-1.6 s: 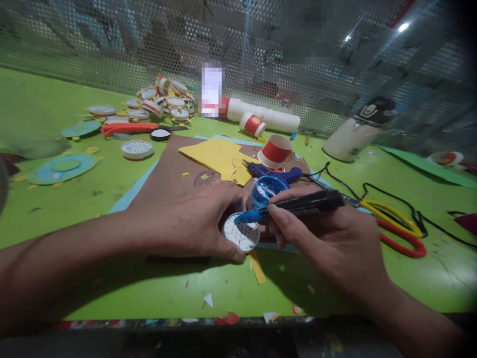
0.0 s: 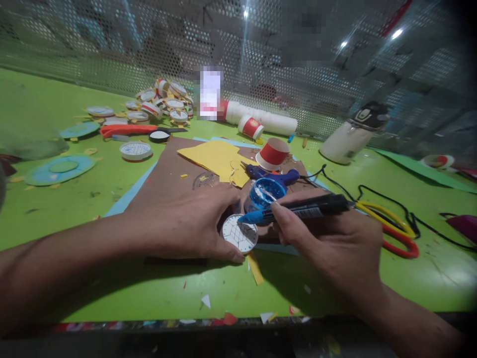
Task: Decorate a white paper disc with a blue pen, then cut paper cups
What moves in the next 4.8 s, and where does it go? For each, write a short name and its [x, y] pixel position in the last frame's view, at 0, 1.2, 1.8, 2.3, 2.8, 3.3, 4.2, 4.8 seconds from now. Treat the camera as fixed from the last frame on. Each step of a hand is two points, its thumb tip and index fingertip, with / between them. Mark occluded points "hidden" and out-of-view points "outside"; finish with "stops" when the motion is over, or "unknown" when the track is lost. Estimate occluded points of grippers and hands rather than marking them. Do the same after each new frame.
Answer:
black marker pen with blue tip: [293, 211] [310, 210] [291, 212] [283, 214] [322, 211] [310, 201] [290, 209] [281, 210]
left hand: [245, 254]/[241, 229] [246, 254]/[246, 227] [246, 257]/[246, 229] [245, 258]/[242, 224] [250, 261]/[252, 224] [235, 254]/[248, 227] [239, 253]/[249, 227] [241, 250]/[252, 224]
right hand: [277, 206]/[278, 212] [285, 202]/[293, 215] [266, 208]/[280, 222] [260, 213]/[280, 234] [295, 196]/[294, 202] [303, 197]/[294, 198] [271, 211]/[268, 207] [259, 216]/[259, 217]

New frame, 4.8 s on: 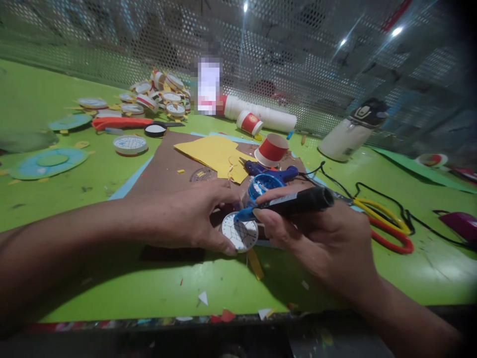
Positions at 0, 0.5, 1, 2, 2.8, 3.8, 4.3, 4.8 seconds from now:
black marker pen with blue tip: [281, 206] [331, 194] [355, 162] [381, 169] [293, 200] [291, 202] [285, 201] [312, 193]
left hand: [239, 246]/[250, 221] [237, 250]/[245, 221] [239, 249]/[239, 221] [237, 250]/[243, 221] [237, 249]/[247, 225] [240, 249]/[250, 225] [241, 249]/[249, 224] [240, 251]/[247, 222]
right hand: [258, 211]/[258, 212] [305, 190]/[300, 189] [352, 145]/[338, 162] [372, 153]/[359, 159] [278, 200]/[284, 230] [273, 201]/[272, 208] [267, 201]/[271, 219] [293, 189]/[292, 203]

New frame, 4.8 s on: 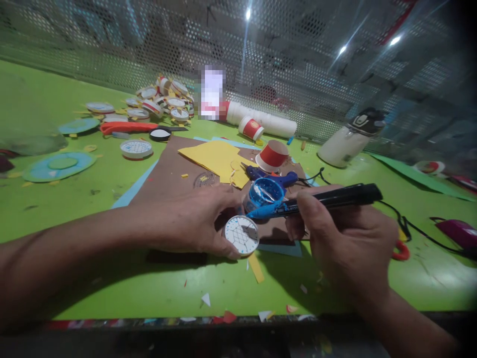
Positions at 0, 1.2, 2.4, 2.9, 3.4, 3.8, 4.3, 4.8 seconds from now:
black marker pen with blue tip: [311, 202] [295, 210] [279, 212] [285, 208] [284, 209] [281, 210] [279, 220] [293, 208]
right hand: [292, 197]/[292, 210] [283, 212]/[277, 209] [266, 219]/[265, 218] [272, 213]/[272, 213] [268, 216]/[270, 217] [266, 215]/[267, 213] [262, 226]/[261, 225] [275, 209]/[274, 210]

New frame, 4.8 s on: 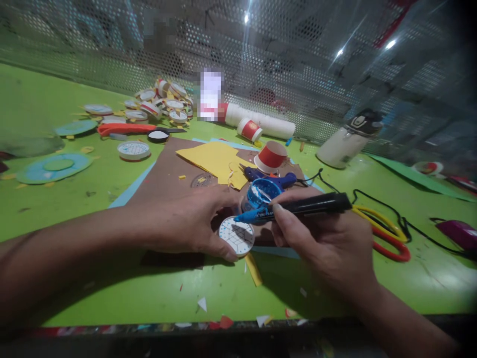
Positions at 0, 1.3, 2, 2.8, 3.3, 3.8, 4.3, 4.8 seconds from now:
black marker pen with blue tip: [291, 209] [289, 208] [280, 211] [299, 206] [285, 214] [282, 214] [279, 218] [284, 211]
right hand: [273, 210]/[272, 211] [274, 206]/[275, 212] [263, 214]/[265, 221] [276, 208]/[277, 206] [269, 215]/[272, 218] [265, 216]/[266, 218] [264, 222]/[262, 221] [268, 211]/[269, 216]

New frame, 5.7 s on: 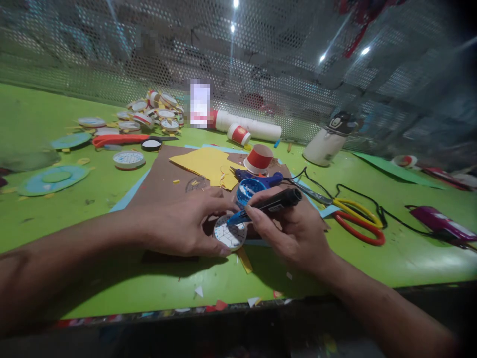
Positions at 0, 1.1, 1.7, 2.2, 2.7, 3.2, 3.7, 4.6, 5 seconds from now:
black marker pen with blue tip: [263, 209] [298, 179] [272, 183] [295, 199] [264, 208] stops
left hand: [229, 253]/[242, 221] [235, 260]/[239, 216] [228, 254]/[236, 226] [231, 259]/[233, 223] stops
right hand: [250, 210]/[250, 214] [288, 169]/[289, 177] [260, 183]/[260, 181] [279, 193]/[277, 196] [250, 211]/[251, 209] [248, 211]/[249, 211] [245, 209]/[253, 221] [250, 206]/[256, 212] [247, 208]/[254, 213]

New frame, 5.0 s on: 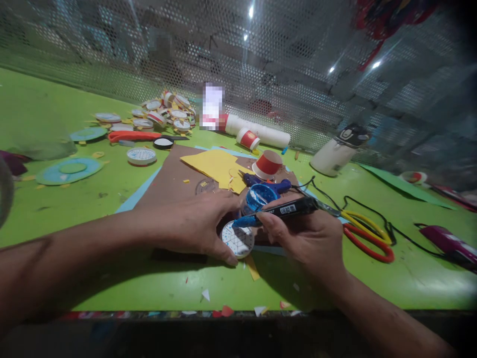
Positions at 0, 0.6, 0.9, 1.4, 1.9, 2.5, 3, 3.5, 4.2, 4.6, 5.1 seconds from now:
black marker pen with blue tip: [274, 213] [274, 214] [274, 215] [275, 215] [283, 213] [275, 214] [272, 218] [298, 209] [284, 210] [278, 215] [275, 216]
right hand: [259, 214]/[266, 219] [258, 215]/[265, 222] [256, 215]/[264, 221] [259, 215]/[264, 220] [267, 209]/[269, 215] [260, 214]/[265, 222] [258, 217]/[259, 220] [283, 203]/[284, 208] [268, 208]/[271, 218] [263, 214]/[265, 222] [260, 216]/[260, 220]

